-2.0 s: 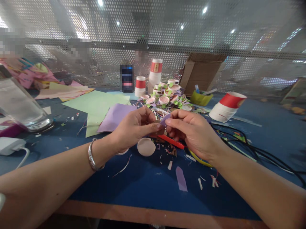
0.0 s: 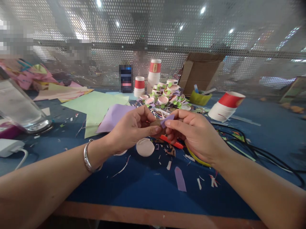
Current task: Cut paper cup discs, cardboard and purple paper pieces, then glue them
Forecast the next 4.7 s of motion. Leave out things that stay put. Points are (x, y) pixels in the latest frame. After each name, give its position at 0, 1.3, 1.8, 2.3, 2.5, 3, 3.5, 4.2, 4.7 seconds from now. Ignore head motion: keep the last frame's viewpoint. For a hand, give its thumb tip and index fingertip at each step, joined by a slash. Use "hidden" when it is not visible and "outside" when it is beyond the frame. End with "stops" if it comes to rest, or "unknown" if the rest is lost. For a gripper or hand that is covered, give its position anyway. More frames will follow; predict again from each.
brown cardboard piece with purple paper strips: (162, 124) (157, 126) (152, 134) (146, 145) (146, 145) (148, 138) (149, 138) (151, 137) (153, 146)
left hand: (164, 128)/(152, 122) (150, 127)/(156, 133) (125, 112)/(136, 106) (141, 123)/(144, 124) (149, 141)/(149, 129) (146, 152)/(152, 137) (145, 148)/(155, 127) (153, 144)/(163, 116) (154, 154)/(176, 113)
right hand: (164, 121)/(169, 126) (157, 134)/(160, 119) (155, 140)/(154, 126) (153, 145)/(148, 136) (160, 140)/(153, 135) (161, 143)/(157, 142) (161, 139)/(157, 138) (159, 137)/(158, 132) (160, 127)/(163, 130)

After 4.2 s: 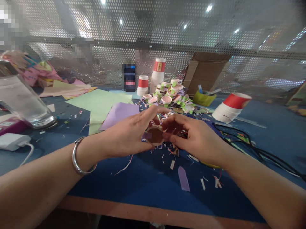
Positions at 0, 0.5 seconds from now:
brown cardboard piece with purple paper strips: (155, 135) (158, 144)
left hand: (157, 143)/(168, 115) (158, 152)/(182, 112)
right hand: (163, 136)/(163, 130) (164, 125)/(167, 129)

